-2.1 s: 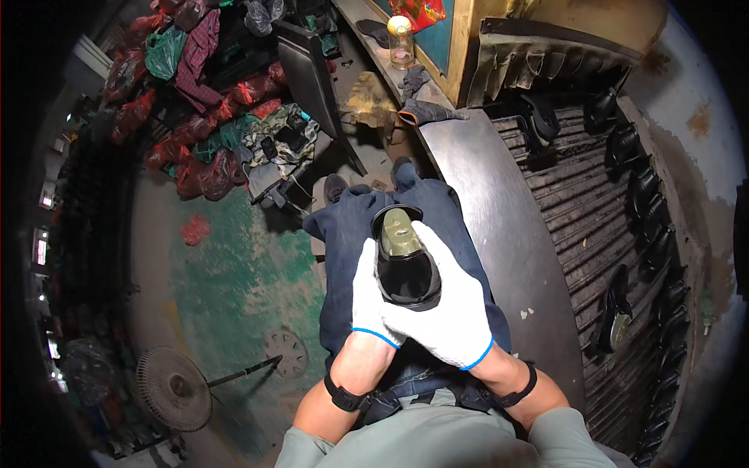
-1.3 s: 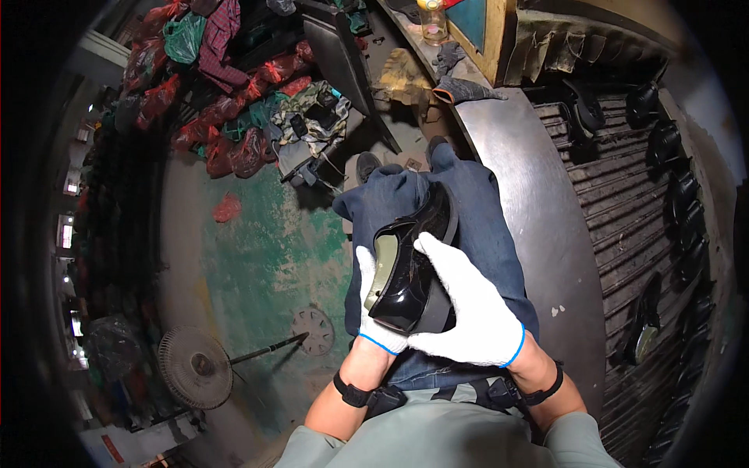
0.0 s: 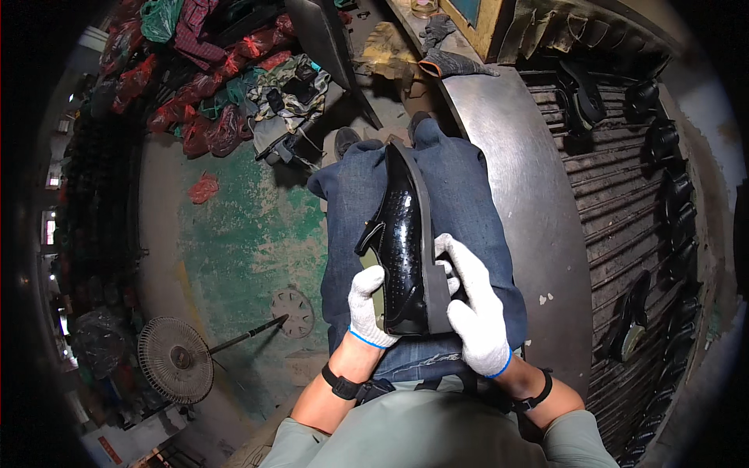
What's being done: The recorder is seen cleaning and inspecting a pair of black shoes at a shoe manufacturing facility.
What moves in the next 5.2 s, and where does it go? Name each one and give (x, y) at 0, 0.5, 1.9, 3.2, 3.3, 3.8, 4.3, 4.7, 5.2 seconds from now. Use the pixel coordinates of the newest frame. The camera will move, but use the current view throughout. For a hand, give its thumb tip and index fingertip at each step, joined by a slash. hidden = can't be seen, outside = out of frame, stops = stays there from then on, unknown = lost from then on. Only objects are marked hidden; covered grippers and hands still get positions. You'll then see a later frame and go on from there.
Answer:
glossy black loafer on a green last: (401, 243) (430, 211) (631, 228) stops
glossy black loafer on a green last: (576, 110) (576, 110) (576, 110) (582, 163) (574, 164) (549, 162) (562, 162) (562, 145) (498, 204)
black rubber shoe sole: (584, 92) (584, 92) (599, 93) (413, 246) (413, 249) (412, 250) (413, 250) (409, 250) (416, 202)
left hand: (376, 271)/(433, 244) (439, 292)/(418, 214) (479, 272)/(490, 232) (368, 178)/(391, 159) (367, 177)/(390, 160) (370, 176)/(392, 161) (372, 177)/(393, 161) (368, 178)/(390, 159) (372, 147)/(414, 125)
right hand: (445, 306)/(454, 246) (416, 339)/(474, 233) (587, 131)/(615, 111) (603, 170)/(579, 154) (595, 167)/(571, 150) (571, 157)/(541, 143) (572, 148)/(550, 132) (602, 198)/(536, 157) (475, 298)/(509, 221)

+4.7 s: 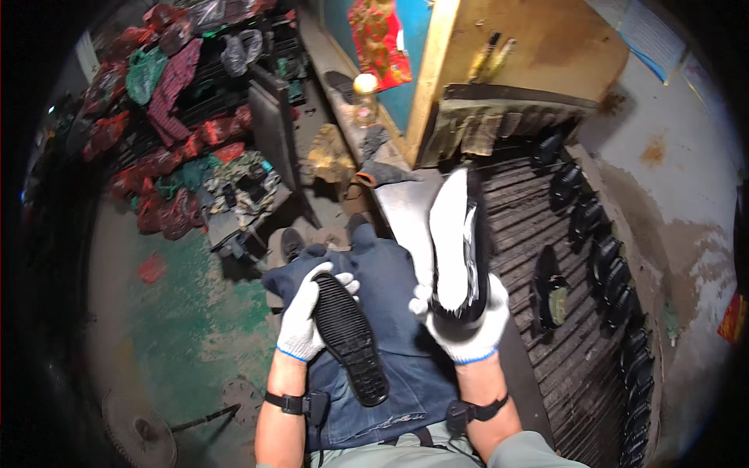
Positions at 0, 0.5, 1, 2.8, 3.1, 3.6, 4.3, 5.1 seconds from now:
glossy black loafer on a green last: (460, 243) (415, 296) (374, 323) (295, 328) (335, 310) (375, 291) (392, 313) (380, 352)
black rubber shoe sole: (349, 339) (351, 301) (332, 312) (382, 300) (388, 298) (399, 289) (414, 308) (406, 346)
left hand: (312, 281)/(329, 265) (315, 258)/(347, 239) (312, 267)/(345, 242) (315, 257)/(320, 248) (282, 307)/(321, 279) (358, 270)/(366, 258) (370, 298)/(381, 288) (375, 357)/(358, 338)
right hand: (500, 275)/(442, 256) (406, 370)/(427, 308) (382, 382)/(407, 316) (420, 340)/(415, 282) (392, 314)/(392, 268) (426, 282)/(399, 265) (415, 310)/(405, 282) (421, 353)/(409, 331)

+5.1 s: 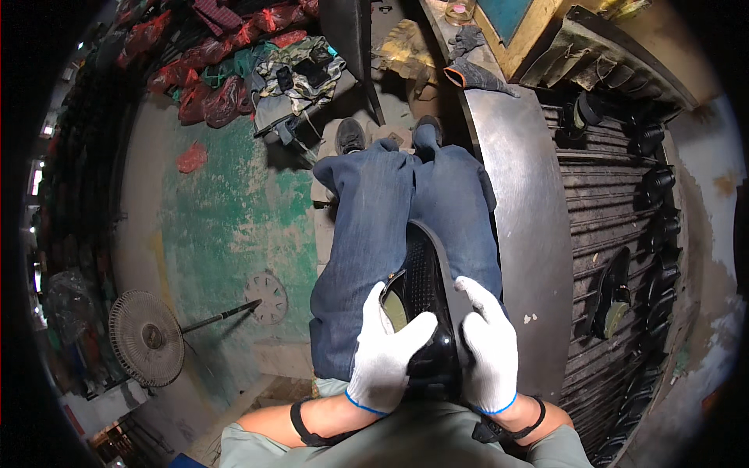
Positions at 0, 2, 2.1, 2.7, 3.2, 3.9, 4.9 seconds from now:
glossy black loafer on a green last: (419, 307) (472, 270) (471, 272) (452, 285) (457, 276) (447, 264) (607, 282)
black rubber shoe sole: (452, 307) (443, 269) (441, 271) (420, 293) (428, 287) (419, 271) (593, 282)
left hand: (412, 312)/(397, 278) (417, 285)/(418, 233) (406, 266)/(408, 215) (378, 169)/(432, 210) (404, 182)/(436, 208) (416, 278)/(403, 237) (418, 264)/(421, 266)
right hand: (467, 323)/(460, 287) (487, 294)/(446, 268) (491, 293)/(441, 273) (477, 311)/(431, 282) (480, 294)/(433, 280) (463, 261)/(433, 256) (601, 291)/(607, 287)

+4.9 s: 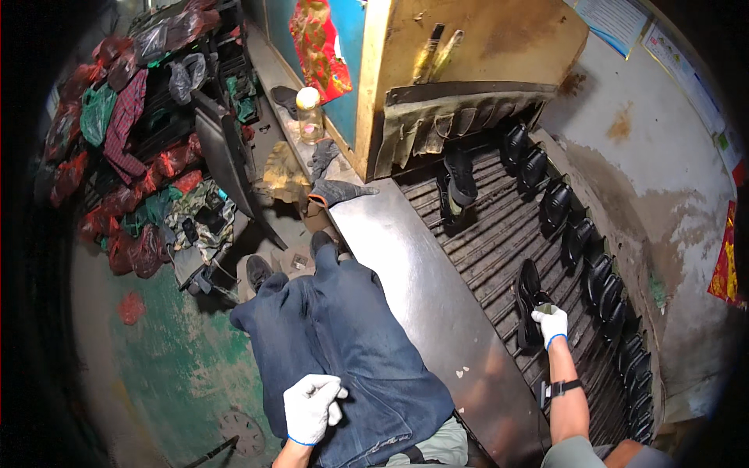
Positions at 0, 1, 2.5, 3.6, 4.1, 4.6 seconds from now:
glossy black loafer on a green last: (452, 199) (452, 199) (335, 364) (320, 361) (302, 367) (274, 365)
black rubber shoe sole: (461, 175) (301, 346) (314, 348) (313, 365) (373, 363) (378, 334)
left hand: (333, 384)/(337, 384) (309, 336)/(317, 314) (273, 323)/(302, 286) (303, 340)/(292, 288) (258, 324)/(259, 303) (334, 356)/(323, 329)
right hand: (533, 313)/(537, 306) (419, 245)/(461, 220) (364, 418)/(371, 346) (345, 410)/(354, 345) (371, 373)/(347, 355) (396, 362)/(394, 288)

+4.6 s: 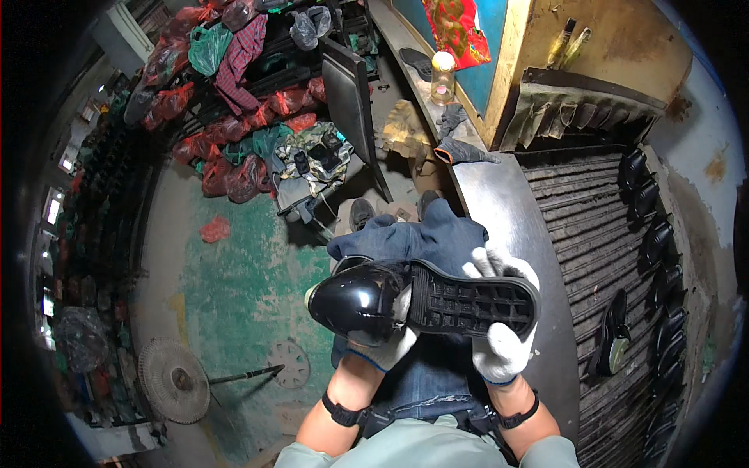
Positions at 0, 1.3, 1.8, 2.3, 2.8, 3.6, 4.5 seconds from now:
glossy black loafer on a green last: (357, 301) (450, 300) (428, 336) (410, 331) (410, 269) (451, 326) (446, 319)
black rubber shoe sole: (462, 304) (474, 303) (453, 335) (436, 331) (441, 269) (428, 342) (425, 344)
left hand: (418, 309)/(417, 280) (430, 292)/(439, 276) (416, 341)/(416, 325) (419, 347)/(417, 331) (434, 348)/(382, 299) (403, 297)/(408, 274) (424, 282)/(434, 271)
right hand: (492, 327)/(509, 253) (487, 296)/(463, 271) (465, 363)/(464, 329) (446, 354)/(446, 325) (411, 357)/(466, 276) (476, 337)/(434, 334) (461, 335)/(434, 332)

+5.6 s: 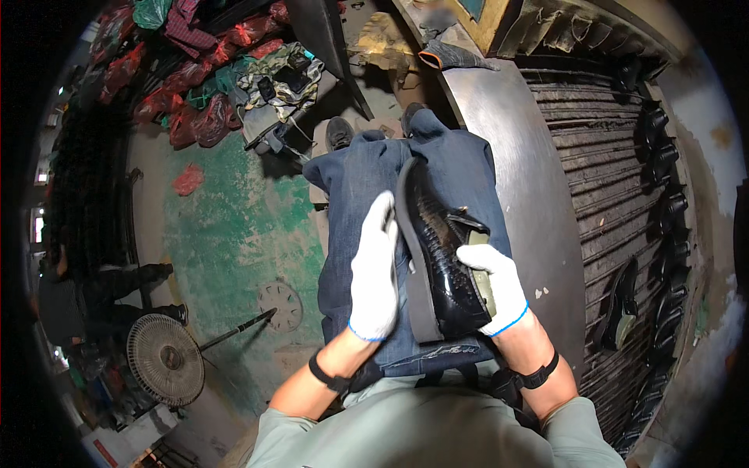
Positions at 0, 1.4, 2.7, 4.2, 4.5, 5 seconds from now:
glossy black loafer on a green last: (446, 255) (431, 273) (404, 271) (426, 270) (432, 274) (411, 275)
black rubber shoe sole: (415, 260) (395, 263) (434, 270) (455, 269) (462, 276) (438, 273)
left hand: (390, 233)/(386, 200) (443, 281)/(377, 195) (369, 260)/(417, 237) (400, 282)/(427, 243) (406, 291)/(428, 253) (387, 268)/(431, 235)
right hand: (463, 252)/(438, 246) (464, 328)/(430, 281) (462, 221)/(445, 201) (436, 138)/(420, 195) (430, 149)/(427, 202) (460, 183)/(434, 165)

